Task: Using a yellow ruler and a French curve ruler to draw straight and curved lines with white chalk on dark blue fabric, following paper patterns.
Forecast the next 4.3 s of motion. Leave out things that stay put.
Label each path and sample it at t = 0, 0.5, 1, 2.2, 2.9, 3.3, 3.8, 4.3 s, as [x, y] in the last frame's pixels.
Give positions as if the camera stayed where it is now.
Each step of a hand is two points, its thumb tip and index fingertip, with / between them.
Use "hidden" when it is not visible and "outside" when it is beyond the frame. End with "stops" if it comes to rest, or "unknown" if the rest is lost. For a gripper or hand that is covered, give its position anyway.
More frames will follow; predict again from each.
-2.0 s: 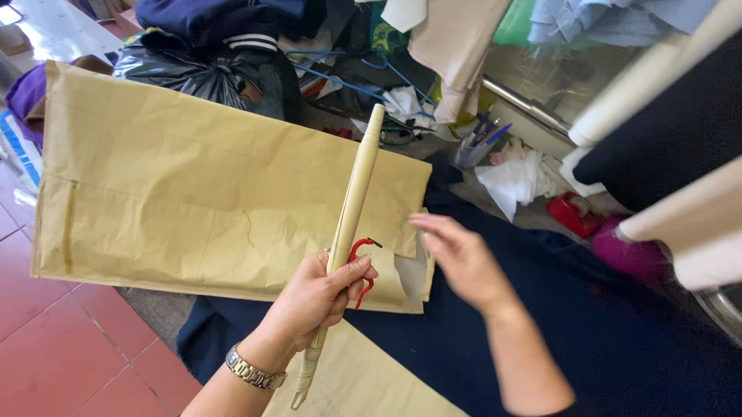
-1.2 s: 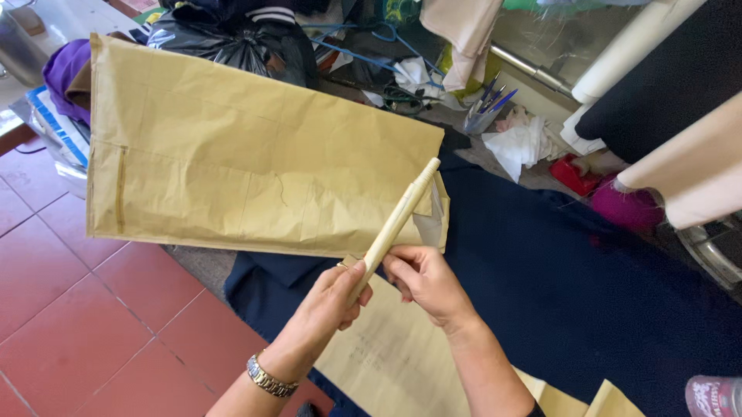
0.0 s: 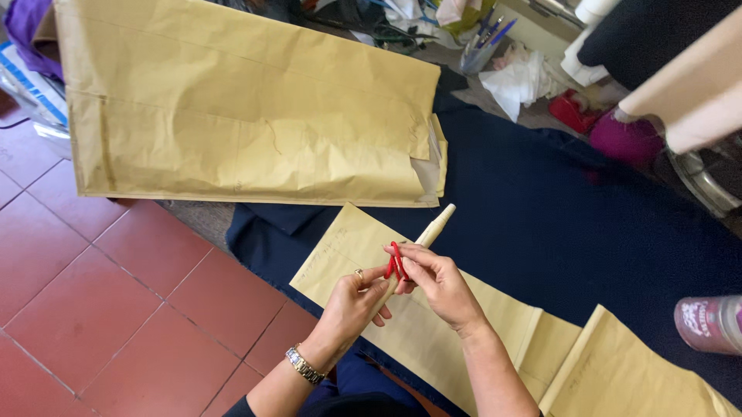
rolled paper pattern: [392, 281] [404, 281] [405, 319] [401, 265] [390, 283] [379, 288] [373, 292] [377, 297]
red fabric tie: [395, 263] [403, 264] [408, 306] [393, 253] [386, 270] [388, 277] stops
left hand: [391, 282]/[398, 268] [402, 288]/[404, 279] [398, 322]/[406, 314] [397, 256]/[398, 257] [390, 276]/[391, 275] [375, 270]/[380, 263] [371, 279]/[369, 273] [359, 271]/[356, 271]
right hand: [405, 260]/[385, 249] [413, 273]/[408, 264] [430, 263]/[424, 264] [399, 287]/[396, 234] [396, 275]/[399, 284] [400, 276]/[394, 286] [392, 275]/[397, 266] [383, 286]/[388, 273]

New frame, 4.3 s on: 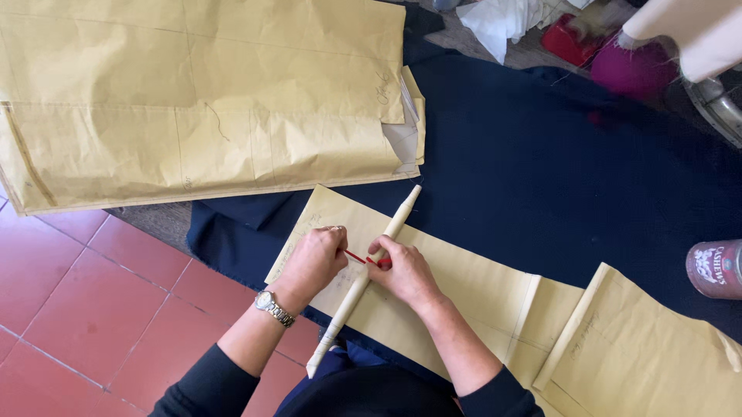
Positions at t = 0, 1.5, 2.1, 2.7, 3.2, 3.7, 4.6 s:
red fabric tie: [369, 261] [382, 271] [360, 250] [366, 259] [372, 260] [366, 256] [342, 259]
left hand: [340, 255]/[337, 255] [386, 276]/[389, 270] [387, 262]/[379, 258] [382, 272]/[374, 264] [376, 265]/[375, 256] [378, 259]/[372, 254] [352, 255]/[350, 249]
right hand: [365, 269]/[370, 254] [393, 257]/[379, 247] [386, 241]/[376, 226] [379, 255]/[374, 254] [382, 256]/[379, 258] [382, 256]/[379, 257] [358, 256]/[352, 252]

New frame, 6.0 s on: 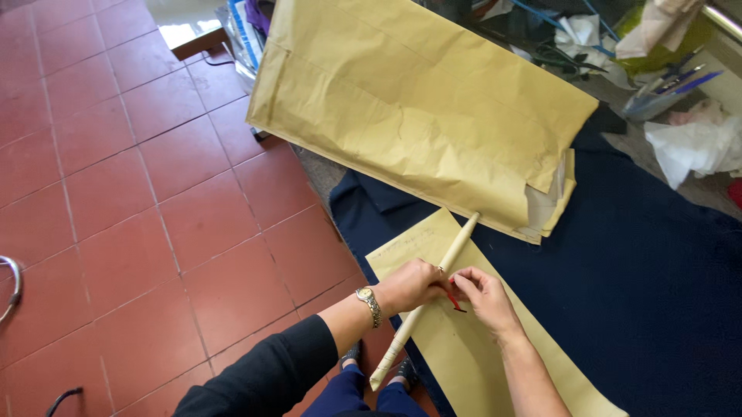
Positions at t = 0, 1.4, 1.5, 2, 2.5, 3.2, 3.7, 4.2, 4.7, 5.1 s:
rolled paper pattern: [425, 298] [427, 307] [429, 308] [429, 309] [444, 310] [445, 307] [442, 305] [443, 308] [445, 300] [451, 306]
left hand: [445, 298]/[443, 293] [429, 290]/[427, 295] [431, 288]/[428, 293] [439, 286]/[433, 291] [444, 287]/[449, 277] [454, 283]/[458, 280] [450, 282]/[457, 280] [444, 286]/[451, 286] [450, 280]/[454, 279] [449, 280]/[452, 277]
right hand: [455, 277]/[450, 277] [439, 281]/[438, 278] [438, 282]/[438, 278] [441, 285]/[442, 282] [451, 291]/[451, 286] [456, 291]/[454, 290] [452, 291]/[450, 289] [451, 291]/[451, 292] [448, 290]/[449, 289] [458, 292]/[457, 292]

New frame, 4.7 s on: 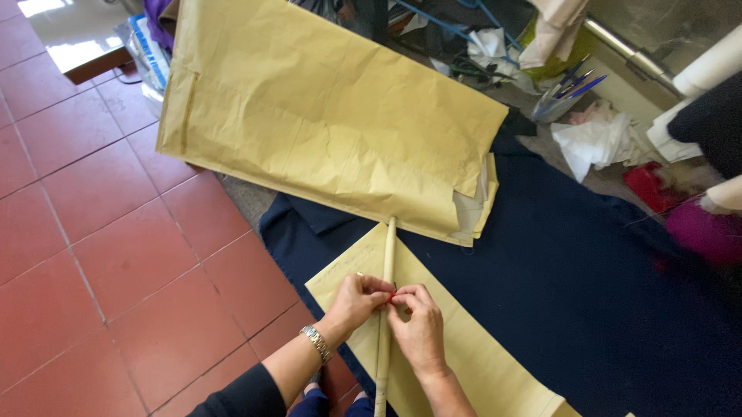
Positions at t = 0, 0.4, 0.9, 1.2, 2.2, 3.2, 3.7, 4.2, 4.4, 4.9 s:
rolled paper pattern: [386, 315] [393, 320] [420, 299] [534, 279] [565, 154] hidden hidden hidden hidden hidden
red fabric tie: [391, 298] [391, 300] [418, 295] [533, 281] [548, 152] hidden hidden hidden hidden hidden
large brown paper envelope: [333, 122] [333, 122] [333, 122] [335, 106] [394, 115] outside outside outside outside outside
left hand: [390, 294]/[394, 292] [390, 293]/[392, 290] [410, 279]/[413, 273] [455, 222]/[460, 222] [447, 161]/[430, 169] unknown
right hand: [388, 304]/[389, 303] [397, 305]/[397, 305] [426, 319]/[425, 306] [527, 315]/[531, 297] [587, 170]/[574, 150] [448, 231]/[448, 201] [91, 46]/[172, 4] outside outside [439, 174]/[435, 174]

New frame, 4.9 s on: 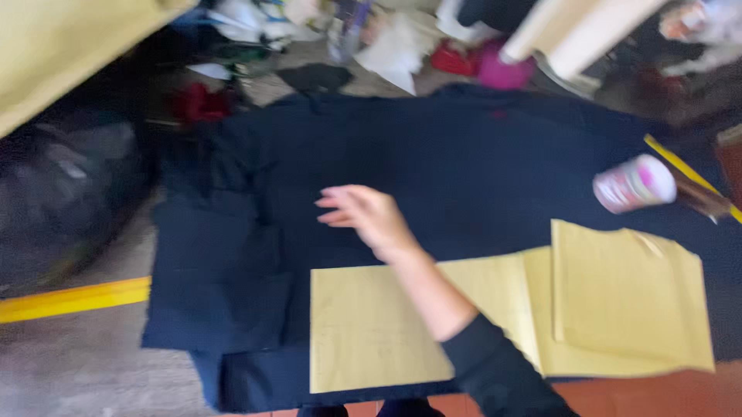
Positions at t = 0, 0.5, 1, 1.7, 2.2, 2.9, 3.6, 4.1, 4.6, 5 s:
folded paper pattern: [628, 295] [628, 295] [628, 295] [681, 293] [654, 290] [643, 291] [437, 178] [385, 125] stops
long trouser paper pattern: [493, 313] [493, 313] [493, 313] [493, 313] [493, 313] [493, 313] [493, 313] [493, 313] [467, 316] [438, 318]
right hand: [337, 197]/[327, 194] [699, 304]/[687, 304] [717, 306]/[710, 300] [683, 306]/[685, 300] [677, 305]/[679, 301] [712, 316]/[707, 304] [569, 184]/[563, 174] [664, 228]/[653, 229] [658, 296]/[663, 293] [651, 283]/[648, 281]

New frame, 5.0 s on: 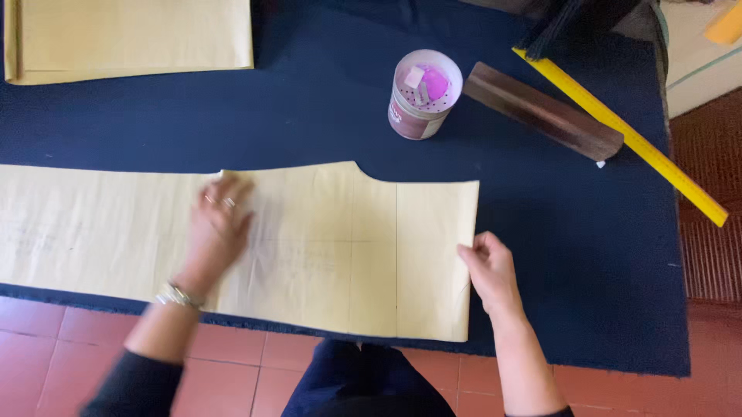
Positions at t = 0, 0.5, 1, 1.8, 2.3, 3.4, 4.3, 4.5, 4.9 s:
long trouser paper pattern: [174, 243] [184, 238] [257, 221] [357, 231] [383, 207] [399, 230] [397, 238] stops
left hand: [250, 216]/[251, 189] [233, 182]/[240, 164] [310, 163]/[317, 155] [616, 268]/[618, 255] [637, 259]/[634, 261] [668, 248]/[668, 249] [649, 253]/[660, 248] [649, 255]/[659, 240] [650, 311]/[658, 296]
right hand: [461, 248]/[465, 247] [472, 242]/[474, 226] [567, 264]/[578, 268] [611, 269]/[617, 263] [650, 329]/[648, 322] [660, 337]/[662, 345] [660, 334]/[661, 346] [658, 333]/[663, 349] [658, 335]/[659, 343]

